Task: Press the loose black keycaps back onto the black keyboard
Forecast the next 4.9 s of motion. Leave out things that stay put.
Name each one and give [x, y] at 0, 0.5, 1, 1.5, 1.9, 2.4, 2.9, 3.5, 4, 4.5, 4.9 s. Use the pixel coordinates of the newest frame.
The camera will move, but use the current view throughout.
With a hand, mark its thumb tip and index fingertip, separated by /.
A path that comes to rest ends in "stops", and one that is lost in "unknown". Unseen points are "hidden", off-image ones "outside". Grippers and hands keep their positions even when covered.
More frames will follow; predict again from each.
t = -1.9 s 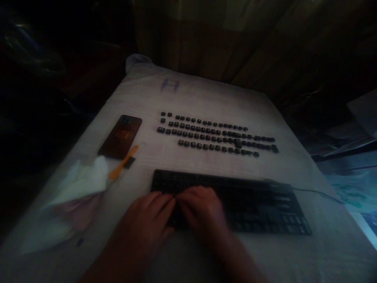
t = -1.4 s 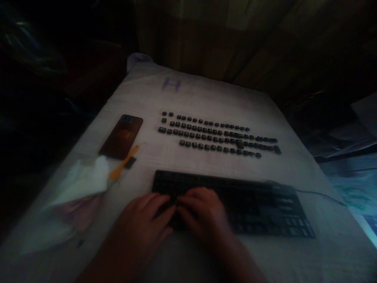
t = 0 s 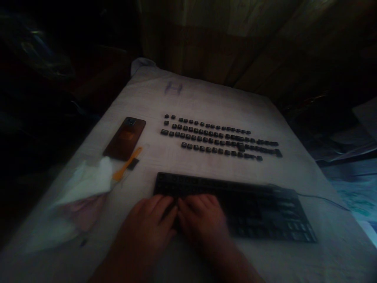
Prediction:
small black keycap: [184, 145] [184, 145] [184, 145] [184, 145] [181, 145] [181, 149] [193, 197] [186, 207] [187, 206] [186, 202] [185, 203]
left hand: [165, 218]/[175, 210] [165, 214]/[174, 208] [154, 195]/[161, 181] [151, 190]/[157, 177] [153, 190]/[159, 177] [155, 191]/[160, 178] [157, 194]/[162, 179] [173, 211]/[182, 205] [177, 214]/[185, 210] [175, 213]/[186, 204] [176, 212]/[184, 204]
right hand: [181, 207]/[177, 204] [192, 205]/[183, 202] [200, 185]/[192, 184] [193, 149]/[189, 149] [183, 146]/[184, 147] [182, 151]/[182, 151] [196, 198]/[191, 193] [189, 208]/[185, 204] [194, 205]/[185, 203] [191, 200]/[185, 203] [187, 204]/[184, 201]

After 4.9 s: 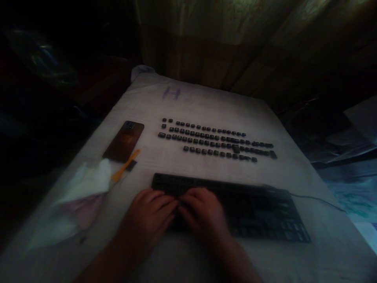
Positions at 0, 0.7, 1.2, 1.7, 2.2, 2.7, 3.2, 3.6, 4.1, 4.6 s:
left hand: [170, 211]/[179, 203] [163, 204]/[169, 200] [166, 206]/[172, 202] [171, 212]/[179, 210] [171, 212]/[179, 211] [171, 211]/[178, 211] [171, 212]/[178, 210] [170, 212]/[179, 210] [169, 211]/[179, 210] [169, 210]/[178, 204]
right hand: [182, 204]/[179, 201] [186, 206]/[182, 203] [185, 207]/[179, 203] [184, 207]/[178, 204] [185, 203]/[179, 206] [184, 203]/[179, 206] [184, 203]/[179, 206] [186, 202]/[180, 205] [197, 198]/[192, 201] [202, 196]/[199, 201]

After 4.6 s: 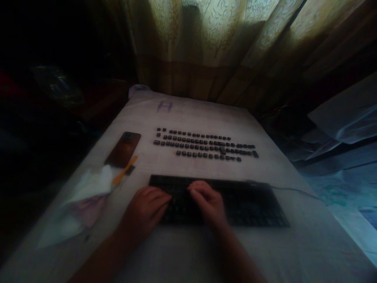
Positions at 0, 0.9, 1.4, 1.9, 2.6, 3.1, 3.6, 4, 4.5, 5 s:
small black keycap: [178, 153] [178, 153] [178, 153] [178, 153] [178, 153] [178, 153] [178, 153] [176, 155] [194, 181] [193, 192]
left hand: [164, 203]/[172, 199] [160, 185]/[162, 173] [163, 179]/[161, 170] [164, 178]/[162, 169] [156, 160]/[161, 163] [143, 158]/[148, 154] [143, 158]/[147, 154] [143, 157]/[148, 153] [147, 159]/[152, 156] [167, 175]/[168, 171]
right hand: [191, 190]/[189, 194] [186, 197]/[181, 200] [243, 191]/[234, 189] [237, 198]/[228, 195] [235, 174]/[229, 174] [206, 154]/[201, 153] [179, 154]/[178, 152] [178, 158]/[176, 157] [198, 185]/[192, 179] [196, 196]/[191, 190]

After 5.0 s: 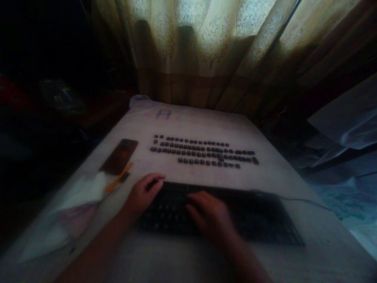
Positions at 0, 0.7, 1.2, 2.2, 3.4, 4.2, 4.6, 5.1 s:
small black keycap: [187, 201] [182, 210] stops
left hand: [160, 182]/[162, 178] [172, 225]/[180, 219] [171, 224]/[181, 214] [173, 223]/[180, 212] [174, 221]/[181, 213] [173, 222]/[181, 213] stops
right hand: [191, 205]/[186, 199] [186, 212]/[183, 208] [185, 210]/[181, 206] [193, 211]/[182, 206] stops

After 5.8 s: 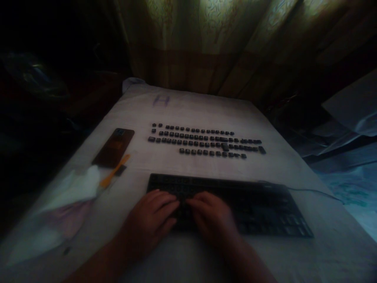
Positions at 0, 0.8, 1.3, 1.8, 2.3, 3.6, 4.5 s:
small black keycap: [181, 151] [181, 151] [181, 151] [181, 151] [179, 150] [191, 203] [191, 201]
left hand: [170, 216]/[180, 204] [152, 188]/[157, 176] [151, 188]/[157, 176] [151, 187]/[157, 176] [152, 187]/[157, 176] [176, 227]/[188, 215] [182, 223]/[191, 207]
right hand: [198, 207]/[184, 202] [197, 207]/[183, 203] [198, 189]/[186, 186] [183, 152]/[181, 150] [178, 153]/[178, 154] [195, 207]/[189, 200] [196, 205]/[188, 201]

